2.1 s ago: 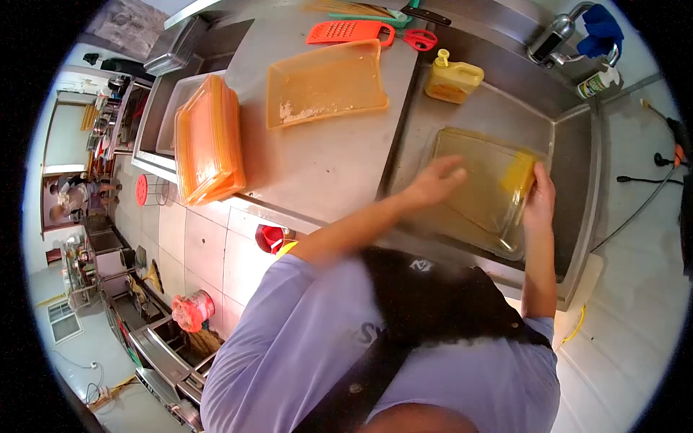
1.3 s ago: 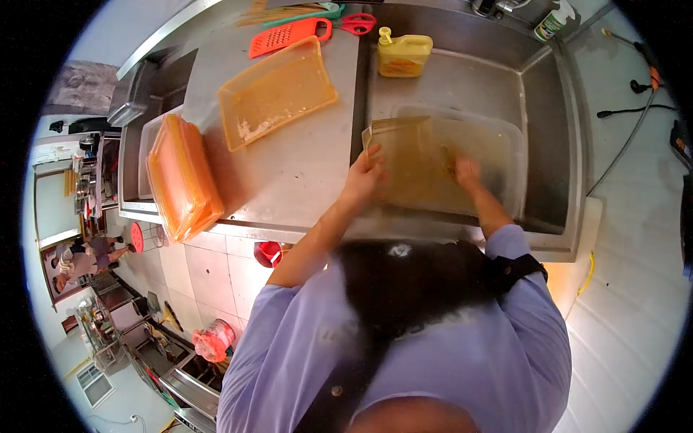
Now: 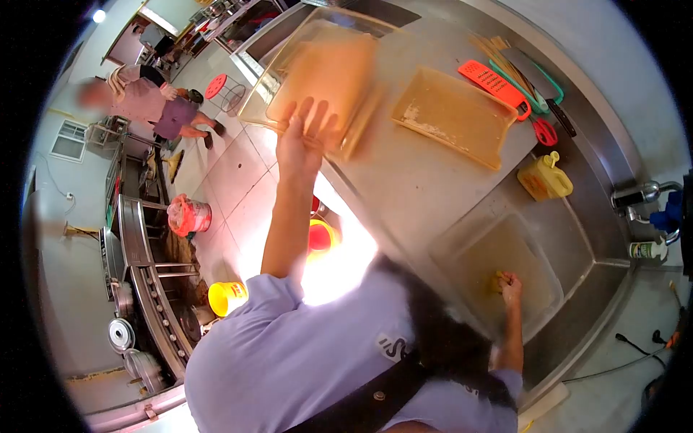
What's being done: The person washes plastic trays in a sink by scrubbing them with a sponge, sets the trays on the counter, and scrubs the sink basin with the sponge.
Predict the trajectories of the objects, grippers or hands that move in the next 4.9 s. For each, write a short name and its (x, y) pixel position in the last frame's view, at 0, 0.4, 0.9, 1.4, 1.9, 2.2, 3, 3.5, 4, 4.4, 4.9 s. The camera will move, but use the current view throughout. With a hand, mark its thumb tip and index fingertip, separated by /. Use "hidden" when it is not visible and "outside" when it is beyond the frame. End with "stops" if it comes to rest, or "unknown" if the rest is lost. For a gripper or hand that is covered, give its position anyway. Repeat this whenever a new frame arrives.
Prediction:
clear yellowish plastic tray: (454, 117) (454, 117) (454, 117) (454, 117) (454, 117) (454, 117) (455, 118) (496, 129) (544, 225) (562, 243) (586, 256)
yellow sponge cloth: (495, 284) (497, 284) (499, 284) (496, 288) (505, 294) (485, 285) (496, 305) (505, 300) stops
left hand: (298, 114)/(302, 104) (294, 112)/(275, 120) (303, 112)/(273, 121) (412, 138)/(407, 116) (448, 180)/(453, 170) (465, 191)/(472, 183) (401, 104)/(394, 101) (444, 132)/(455, 122) (522, 230)/(531, 215) (553, 225)/(556, 218) (505, 241)/(499, 244)
right hand: (501, 280)/(503, 275) (503, 281)/(505, 276) (501, 283)/(503, 278) (500, 284)/(502, 283) (508, 286)/(517, 279) (485, 283)/(489, 277) (496, 308)/(498, 297) (513, 294)/(513, 295) (582, 254)/(578, 243) (576, 289)/(568, 284) (591, 287)/(590, 286)

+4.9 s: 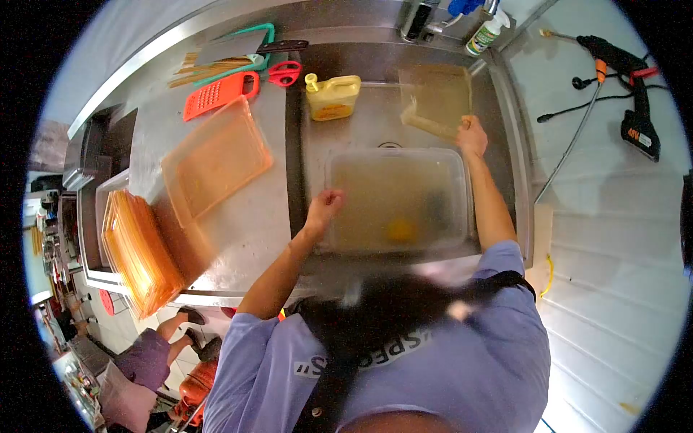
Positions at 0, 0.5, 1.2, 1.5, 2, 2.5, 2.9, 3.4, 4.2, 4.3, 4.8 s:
clear yellowish plastic tray: (436, 101) (446, 100) (449, 117) (447, 125) (414, 132) (377, 154) (352, 145) (378, 137) (370, 124) (367, 112) (355, 113)
left hand: (343, 193)/(343, 198) (345, 196)/(348, 194) (368, 174)/(371, 176) (381, 178)/(383, 179) (351, 136)/(352, 139) (335, 173)/(339, 166) (323, 179)/(320, 167) (353, 167)/(346, 157) (345, 153)/(342, 149) (341, 150)/(336, 141) (339, 160)/(325, 142)
right hand: (464, 123)/(463, 122) (476, 127)/(476, 123) (472, 148)/(469, 146) (469, 157)/(467, 156) (455, 159)/(447, 160) (432, 164)/(419, 169) (444, 157)/(430, 156) (375, 132)/(374, 121) (419, 136)/(426, 118) (445, 145)/(468, 133) (407, 201)/(405, 198)

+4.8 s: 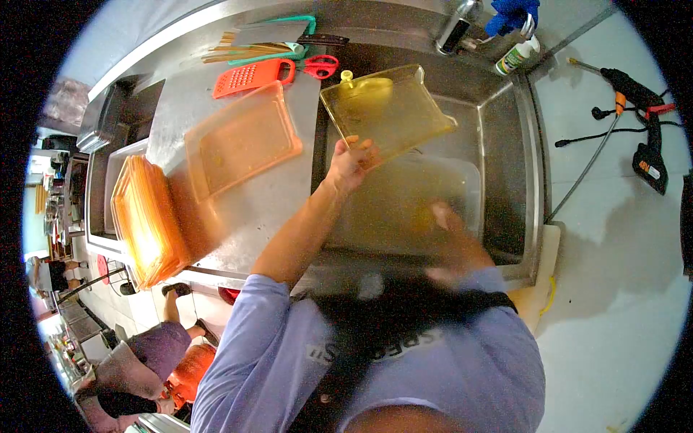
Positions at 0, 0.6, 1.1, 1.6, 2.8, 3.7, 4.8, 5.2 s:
clear yellowish plastic tray: (387, 115) (394, 134) (392, 134) (397, 118) (380, 192) (391, 205) (396, 212) (389, 208)
yellow sponge cloth: (424, 219) (411, 153) (424, 132) (416, 208) (418, 213) (421, 214) (421, 186) (425, 196)
left hand: (367, 157)/(356, 139) (374, 161)/(370, 151) (372, 156)/(367, 143) (357, 144)/(356, 129) (354, 202)/(347, 184) (384, 233)/(392, 203) (364, 180)/(367, 192) (355, 185)/(359, 190)
right hand: (423, 207)/(421, 205) (420, 145)/(416, 144) (426, 128)/(421, 118) (416, 222)/(410, 217) (415, 203)/(410, 198) (420, 213)/(418, 207) (426, 187)/(429, 177) (428, 200)/(431, 192)

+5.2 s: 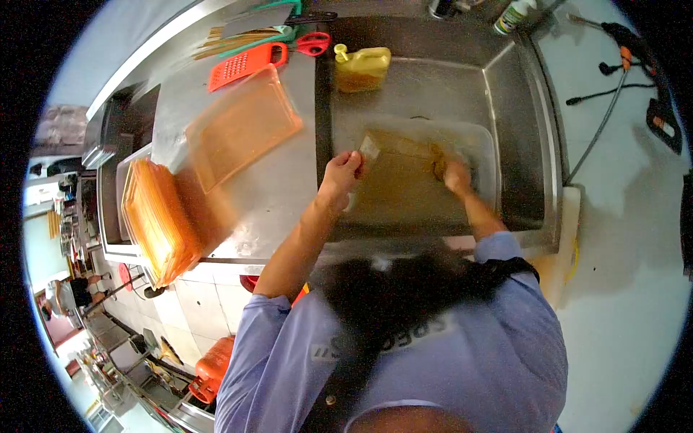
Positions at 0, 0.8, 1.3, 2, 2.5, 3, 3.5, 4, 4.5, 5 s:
clear yellowish plastic tray: (397, 175) (397, 166) (386, 174) (399, 174) (421, 170) (380, 169) (388, 166) (385, 172) (380, 164) (383, 158)
yellow sponge cloth: (439, 165) (385, 171) (424, 173) (447, 170) (431, 143) (427, 184) (361, 139) (417, 149) (398, 163) (427, 172)
left hand: (359, 154)/(365, 160) (368, 153)/(377, 151) (368, 170)/(370, 159) (348, 174)/(362, 163) (417, 178)/(397, 150) (352, 185)/(349, 160) (370, 184)/(369, 155) (358, 188)/(355, 165) (351, 170)/(353, 154) (345, 153)/(350, 141)
right hand: (442, 168)/(445, 159) (396, 193)/(397, 184) (424, 170)/(425, 168) (467, 155)/(455, 154) (437, 128)/(433, 126) (437, 185)/(435, 180) (369, 146)/(367, 125) (425, 163)/(418, 151) (395, 155)/(391, 153) (434, 182)/(430, 174)

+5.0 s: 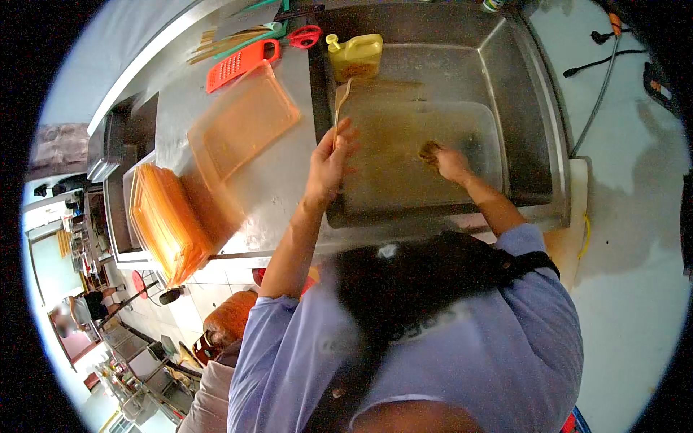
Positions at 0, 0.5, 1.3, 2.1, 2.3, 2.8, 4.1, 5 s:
clear yellowish plastic tray: (381, 139) (383, 140) (373, 137) (380, 131) (374, 138) (394, 135) (461, 145) (200, 176)
yellow sponge cloth: (430, 153) (409, 109) (442, 171) (391, 129) (424, 143) (443, 135) (420, 136) hidden
left hand: (342, 136)/(348, 125) (351, 144)/(353, 132) (331, 142)/(335, 130) (347, 136)/(352, 124) (332, 144)/(339, 130) (347, 149)/(360, 141) (403, 172)/(406, 179) (187, 241)/(196, 229)
right hand: (437, 162)/(432, 155) (411, 115)/(410, 105) (438, 156)/(433, 152) (395, 139)/(391, 130) (435, 151)/(431, 141) (463, 117)/(440, 120) (424, 143)/(422, 129) (415, 187)/(416, 183)

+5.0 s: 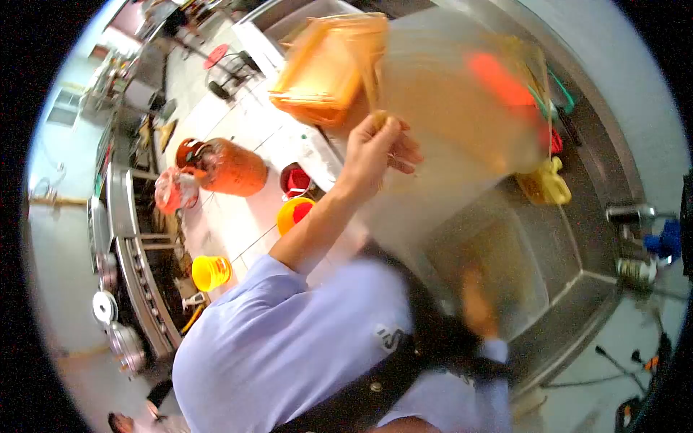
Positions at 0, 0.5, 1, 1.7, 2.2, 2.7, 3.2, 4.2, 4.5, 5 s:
clear yellowish plastic tray: (455, 114) (319, 65) (347, 71) stops
clear yellowish plastic tray: hidden hidden (503, 270) (496, 249) (503, 261) (499, 261) (502, 256) (507, 265) (509, 270) (512, 260)
yellow sponge cloth: hidden hidden (489, 266) (499, 274) (515, 233) (496, 276) (482, 254) (496, 289) (515, 249) (497, 279)
left hand: (399, 123)/(409, 128) (290, 84)/(304, 87) (329, 103)/(343, 124) (475, 244)/(481, 227) (488, 259)/(498, 242) (487, 252)/(490, 238) (497, 237)/(494, 235) (499, 254)/(498, 239) (505, 264)/(503, 250) (514, 263)/(523, 234)
right hand: (468, 285)/(469, 283) (462, 279)/(466, 279) (488, 280)/(491, 278) (489, 296)/(498, 280) (505, 246)/(518, 234) (498, 277)/(503, 273) (476, 266)/(480, 253) (497, 289)/(501, 288) (520, 252)/(521, 249) (491, 280)/(498, 272)

